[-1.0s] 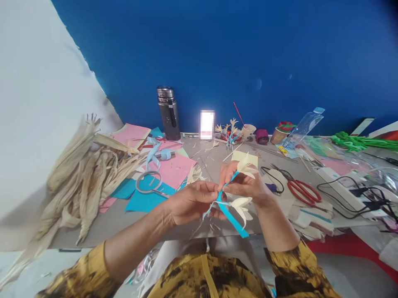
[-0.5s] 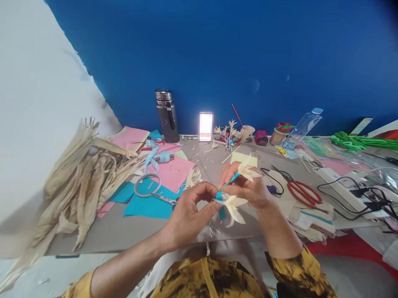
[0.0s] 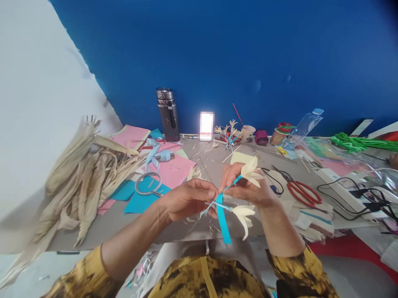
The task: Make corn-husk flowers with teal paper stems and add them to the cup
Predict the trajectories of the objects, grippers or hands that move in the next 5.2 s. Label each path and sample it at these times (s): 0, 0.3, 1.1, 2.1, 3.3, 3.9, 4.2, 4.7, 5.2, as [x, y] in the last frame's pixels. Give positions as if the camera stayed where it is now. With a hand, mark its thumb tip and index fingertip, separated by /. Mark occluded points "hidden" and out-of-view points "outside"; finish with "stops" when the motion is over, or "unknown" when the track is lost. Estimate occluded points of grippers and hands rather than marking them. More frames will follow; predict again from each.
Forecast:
corn-husk flower sprig with teal paper stem: [228, 190] [229, 199] [225, 193] [227, 187] [223, 187] [227, 189] [227, 182] [234, 203] [203, 172]
left hand: [218, 196]/[219, 201] [221, 205]/[227, 209] [225, 195]/[221, 206] [228, 191]/[217, 198] [221, 201]/[221, 200] [224, 192]/[223, 197] [223, 187]/[218, 194] [229, 219]/[231, 229] [201, 182]/[202, 193]
right hand: [225, 193]/[228, 188] [228, 199]/[233, 195] [224, 196]/[222, 186] [222, 192]/[223, 185] [223, 194]/[222, 191] [227, 194]/[227, 189] [224, 187]/[225, 184] [233, 209]/[233, 208] [218, 183]/[219, 184]

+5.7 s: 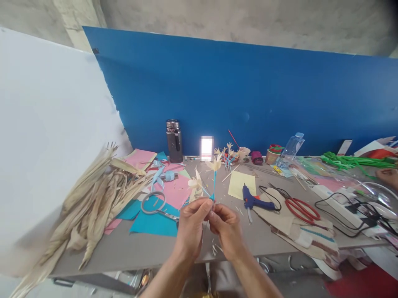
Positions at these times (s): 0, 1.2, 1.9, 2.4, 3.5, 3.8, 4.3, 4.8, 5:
corn-husk flower sprig with teal paper stem: [213, 190] [214, 191] [214, 191] [214, 192] [210, 204] [209, 208] [208, 212] [204, 209] [203, 211]
left hand: [213, 202]/[211, 216] [204, 200]/[207, 204] [214, 203]/[211, 208] [207, 200]/[206, 201] [207, 202]/[205, 214] [211, 215]/[206, 216] [212, 228]/[210, 226] [212, 215]/[208, 213] [210, 218]/[206, 217]
right hand: [208, 212]/[209, 219] [214, 195]/[218, 204] [214, 196]/[214, 199] [214, 198]/[216, 202] [209, 212]/[219, 215] [208, 215]/[218, 220] [209, 218]/[217, 225] [214, 219]/[217, 229] [214, 221]/[218, 232]

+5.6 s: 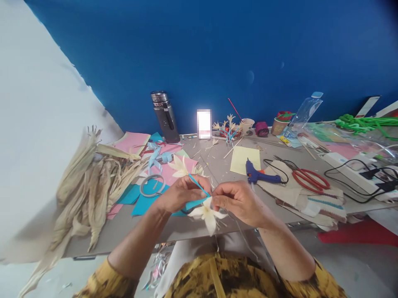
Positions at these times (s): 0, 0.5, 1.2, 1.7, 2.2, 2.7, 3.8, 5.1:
corn-husk flower sprig with teal paper stem: [201, 191] [206, 188] [200, 185] [198, 182] [205, 185] [207, 188] [207, 200] [209, 181]
left hand: [209, 197]/[207, 198] [209, 197]/[208, 197] [210, 193]/[204, 195] [207, 192]/[201, 196] [212, 199]/[206, 202] [212, 203]/[207, 202] [217, 224]/[215, 216] [212, 195]/[207, 194]
right hand: [210, 201]/[215, 212] [213, 196]/[213, 207] [208, 197]/[208, 207] [204, 197]/[205, 206] [208, 206]/[207, 217] [213, 211]/[210, 222] [218, 222]/[218, 229] [216, 181]/[220, 189]

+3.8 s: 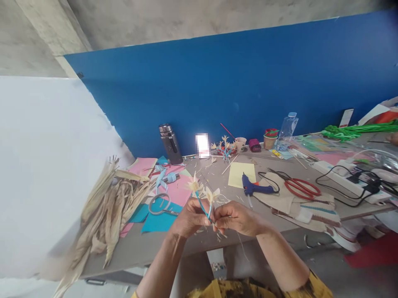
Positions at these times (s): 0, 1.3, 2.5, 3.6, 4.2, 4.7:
corn-husk flower sprig with teal paper stem: [204, 207] [206, 193] [198, 188] [196, 189] [198, 180] [211, 179]
left hand: [211, 225]/[211, 220] [210, 205]/[206, 204] [201, 195]/[199, 194] [202, 197]/[198, 197] [201, 189]/[198, 189] [209, 195]/[212, 194]
right hand: [213, 225]/[216, 234] [212, 192]/[217, 199] [204, 197]/[203, 202] [205, 201]/[206, 199] [201, 187]/[203, 189] [209, 191]/[210, 193]

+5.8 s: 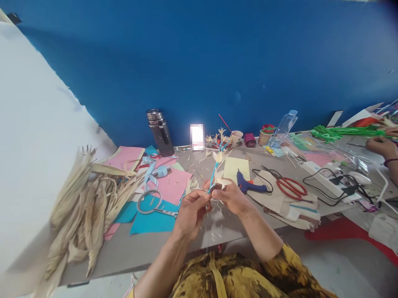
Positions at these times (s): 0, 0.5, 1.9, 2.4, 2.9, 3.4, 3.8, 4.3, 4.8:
right hand: [211, 193]/[208, 192] [211, 191]/[213, 194] [213, 187]/[211, 189] [216, 190]/[214, 192] [213, 190]/[212, 192] [212, 192]/[211, 192] [212, 193]/[210, 195] [211, 190]/[211, 193] [214, 191]/[215, 196]

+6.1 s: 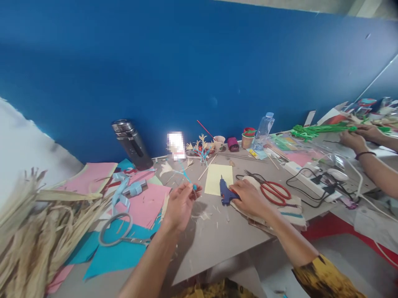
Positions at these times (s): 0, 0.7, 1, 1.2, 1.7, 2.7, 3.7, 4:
corn-husk flower sprig with teal paper stem: [188, 179] [206, 170] [206, 170] [206, 171] [204, 171] [207, 167] [205, 194] [205, 215]
dark blue hot glue gun: [227, 194] [229, 199] [227, 199] [228, 201] [230, 198] [230, 201] stops
left hand: [195, 183]/[193, 187] [212, 178]/[209, 182] [213, 178]/[211, 182] [213, 179]/[210, 183] [210, 178]/[208, 181] [213, 183]/[213, 187] [204, 221]/[208, 224] [200, 253]/[202, 256]
right hand: [233, 198]/[229, 191] [239, 208]/[230, 197] [238, 207]/[228, 197] [238, 208]/[229, 198] [238, 204]/[231, 195] [210, 178]/[213, 183] [203, 209]/[203, 209] [199, 234]/[203, 236]

